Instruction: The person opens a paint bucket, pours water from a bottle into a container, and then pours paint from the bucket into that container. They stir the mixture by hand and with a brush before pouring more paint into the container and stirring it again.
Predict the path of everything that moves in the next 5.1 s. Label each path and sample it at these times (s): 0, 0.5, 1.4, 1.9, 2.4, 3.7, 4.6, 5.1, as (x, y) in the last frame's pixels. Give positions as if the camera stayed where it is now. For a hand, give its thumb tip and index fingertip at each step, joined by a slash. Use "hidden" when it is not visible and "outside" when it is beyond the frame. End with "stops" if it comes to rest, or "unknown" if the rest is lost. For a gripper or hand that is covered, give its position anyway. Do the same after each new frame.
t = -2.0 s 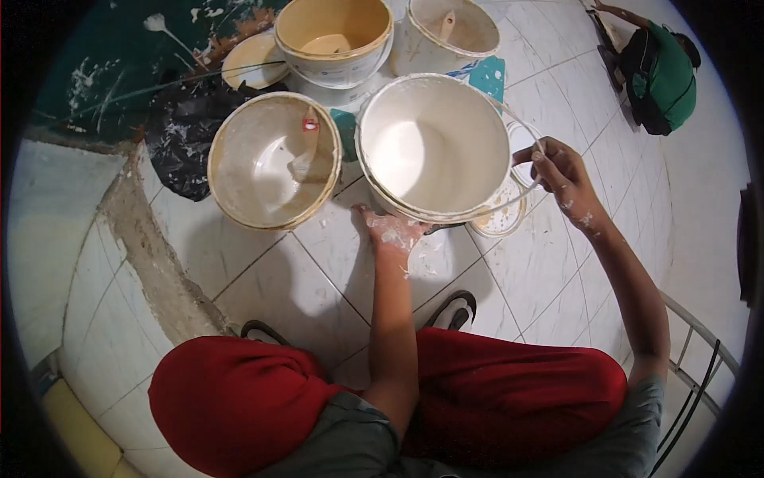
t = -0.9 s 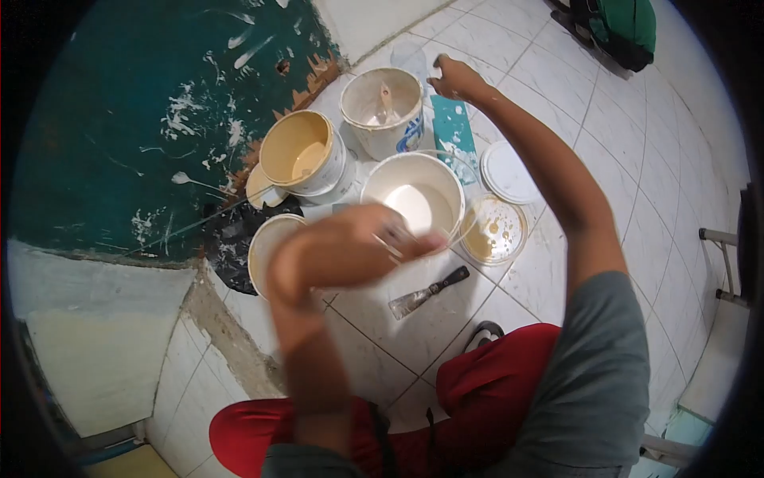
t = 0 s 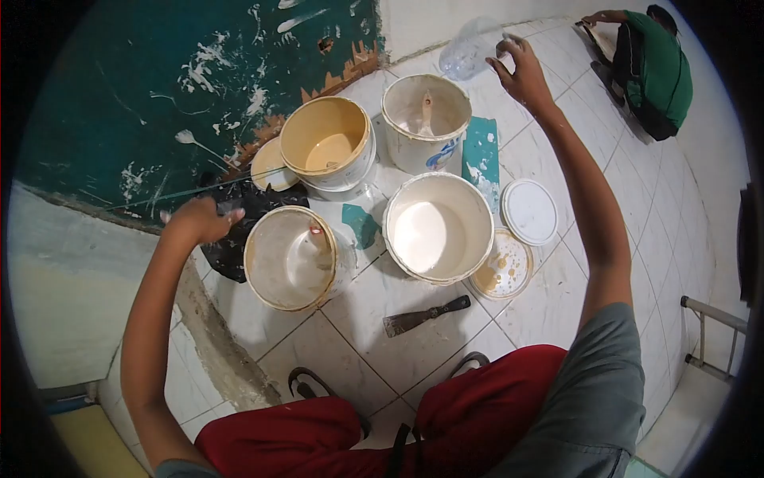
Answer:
clear cut-off plastic bottle: (470, 50) (329, 111) (245, 227) (244, 235) (231, 224) (228, 230) (229, 208) (208, 172)
left hand: (248, 215)/(211, 210) (340, 167)/(287, 75) (233, 227)/(242, 202) (228, 236)/(252, 226) (229, 235)/(261, 234) (235, 242)/(238, 208) (235, 245)/(202, 188) (229, 191)/(178, 161)
right hand: (491, 59)/(500, 50) (384, 133)/(376, 124) (342, 183)/(308, 168) (364, 181)/(340, 154) (362, 183)/(346, 157) (341, 175)/(312, 161) (348, 158)/(324, 124) (425, 158)/(425, 130)

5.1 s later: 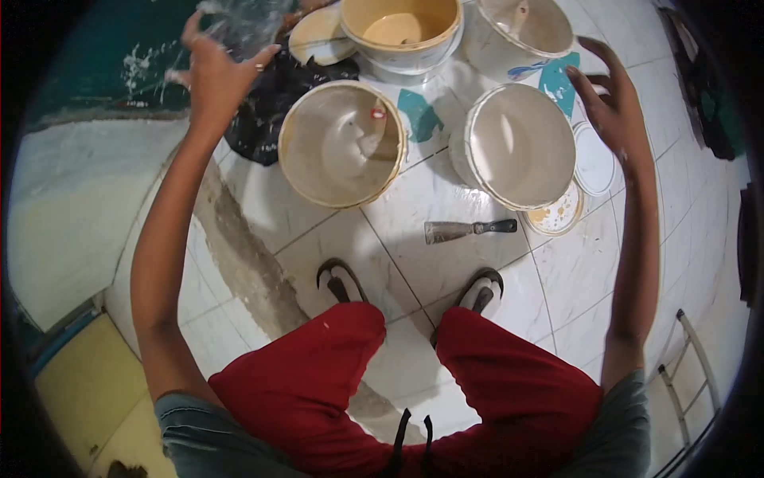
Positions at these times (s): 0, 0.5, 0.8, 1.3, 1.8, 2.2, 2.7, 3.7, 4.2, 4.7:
clear cut-off plastic bottle: (245, 24) (269, 399) outside hidden hidden hidden hidden outside outside outside
left hand: (272, 48)/(200, 12) (293, 416)/(246, 404) outside unknown
right hand: (564, 75)/(569, 44) (542, 402)/(551, 354) unknown

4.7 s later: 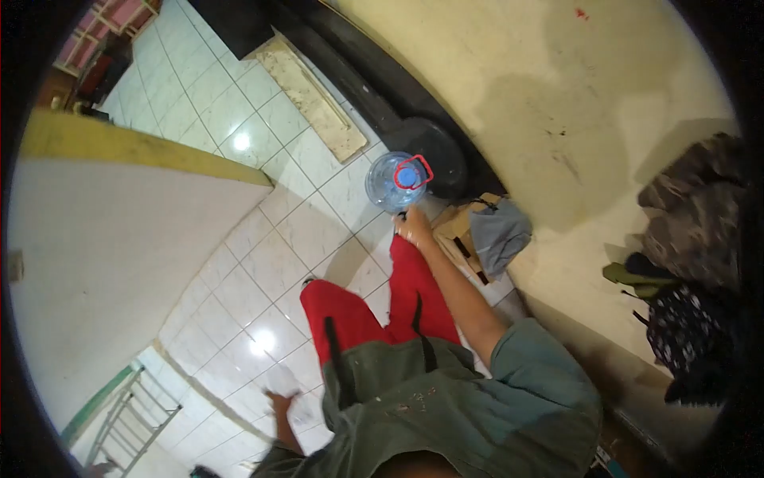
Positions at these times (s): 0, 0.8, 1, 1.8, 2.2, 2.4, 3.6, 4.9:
clear cut-off plastic bottle: (292, 400) (368, 408) (388, 408) (337, 232) (356, 216) (352, 218) (329, 230) (300, 246)
large blue water jug with red handle: (396, 182) (396, 182) (396, 182) (400, 183) (399, 182) (399, 181) (372, 200) (345, 213)
left hand: (288, 383)/(260, 374) (415, 417)/(382, 421) (407, 410)/(374, 415) (351, 245)/(326, 235) (371, 226)/(341, 219) (368, 225)/(337, 223) (332, 239)/(317, 222) (303, 254)/(288, 246)
right hand: (393, 219)/(406, 209) (405, 182)/(405, 171) (408, 192)/(406, 188) (420, 162)/(422, 164) (417, 159)/(419, 165) (417, 159)/(418, 164) (366, 212)/(366, 210) (308, 243)/(306, 242)

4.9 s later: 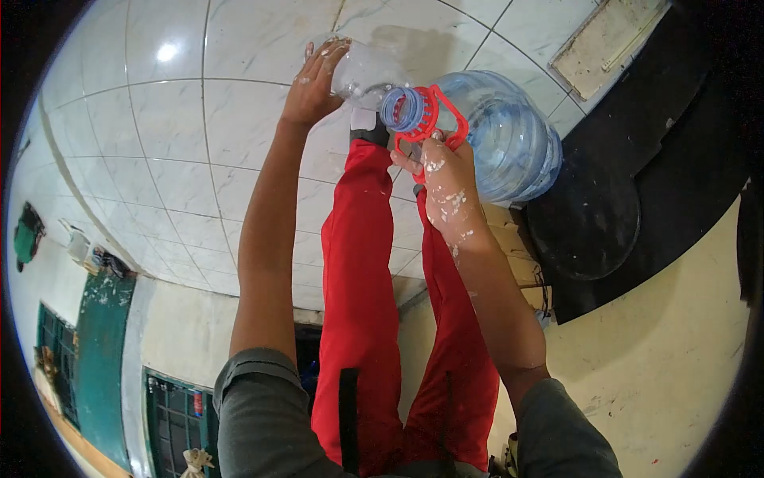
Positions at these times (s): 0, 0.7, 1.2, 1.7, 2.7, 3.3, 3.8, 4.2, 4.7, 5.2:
clear cut-off plastic bottle: (364, 72) (339, 54) (325, 47) (324, 44) (328, 50) (358, 47) (339, 53) (323, 68) (333, 67) (337, 65)
large blue water jug with red handle: (489, 135) (462, 110) (464, 103) (467, 98) (468, 105) (473, 107) (471, 124) (511, 170) (545, 205) (562, 217)
left hand: (349, 85)/(348, 46) (329, 69)/(319, 38) (317, 56)/(311, 30) (313, 55)/(306, 25) (318, 59)/(310, 28) (365, 62)/(342, 32) (365, 64)/(316, 44) (350, 79)/(297, 69) (343, 96)/(308, 87) (328, 88)/(313, 94)
right hand: (422, 140)/(416, 127) (358, 78)/(364, 74) (349, 61)/(358, 62) (335, 56)/(355, 57) (347, 61)/(355, 65) (395, 87)/(394, 80) (444, 117)/(442, 114) (555, 222)/(550, 206) (594, 278)/(592, 263) (603, 252)/(600, 249)

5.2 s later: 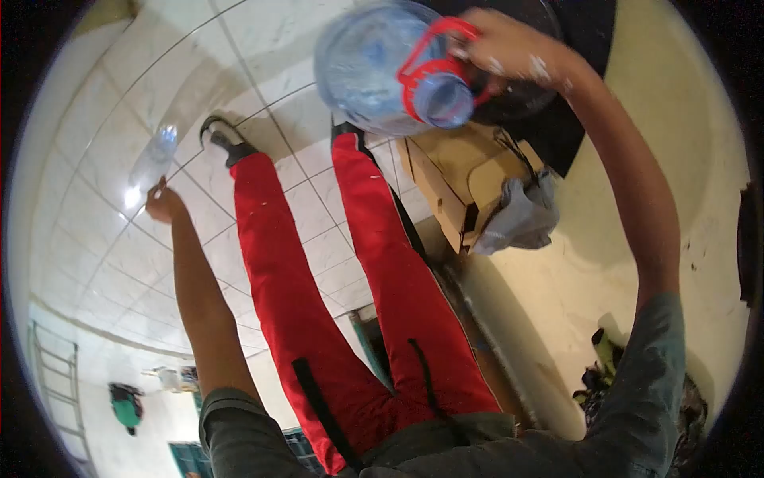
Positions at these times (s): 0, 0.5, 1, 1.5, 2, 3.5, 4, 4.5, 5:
clear cut-off plastic bottle: (155, 158) (205, 165) (272, 115) (299, 114) (301, 115) (291, 119) (287, 118) (286, 130) (272, 402)
large blue water jug with red handle: (388, 69) (414, 66) (405, 62) stops
left hand: (163, 174)/(161, 186) (193, 186)/(189, 195) (264, 137)/(257, 135) (307, 130)/(303, 119) (316, 130)/(285, 124) (305, 134)/(276, 114) (292, 113)/(271, 116) (279, 126)/(288, 126) (234, 398)/(235, 339)
right hand: (453, 54)/(458, 53) (506, 83)/(505, 67) (533, 87)/(547, 82) (400, 120)/(408, 115) (418, 152)/(421, 138) (490, 119)/(514, 95) (404, 145)/(421, 115) (276, 108)/(273, 126) (244, 443)/(260, 420)

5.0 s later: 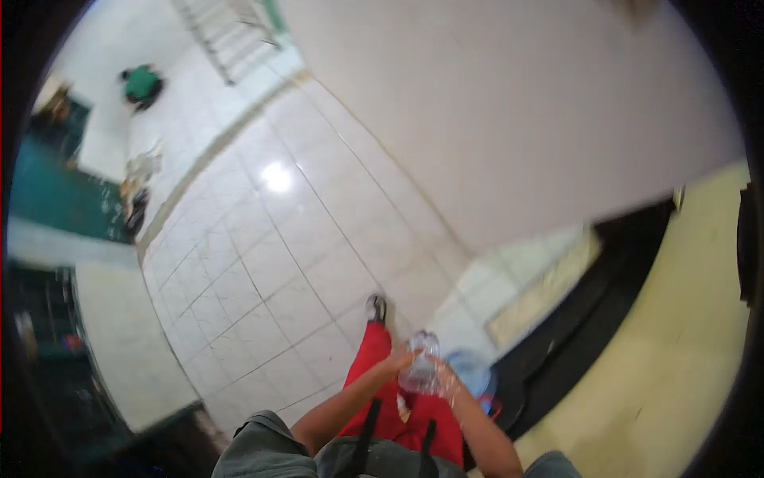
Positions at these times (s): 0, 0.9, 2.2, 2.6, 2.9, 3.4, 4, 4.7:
clear cut-off plastic bottle: (419, 363) (175, 251) (78, 153) (73, 139) (75, 139) (99, 153) (133, 180) (136, 182)
left hand: (422, 348)/(408, 346) (167, 238)/(175, 232) (76, 161)/(87, 158) (74, 153)/(82, 150) (72, 163)/(79, 162) (95, 172)/(100, 170) (130, 188)/(135, 183) (134, 189)/(139, 184)
right hand: (427, 351)/(411, 358) (164, 256)/(171, 243) (70, 159)/(74, 148) (73, 142)/(73, 137) (76, 143)/(75, 135) (97, 159)/(100, 148) (130, 183)/(132, 175) (133, 185)/(136, 176)

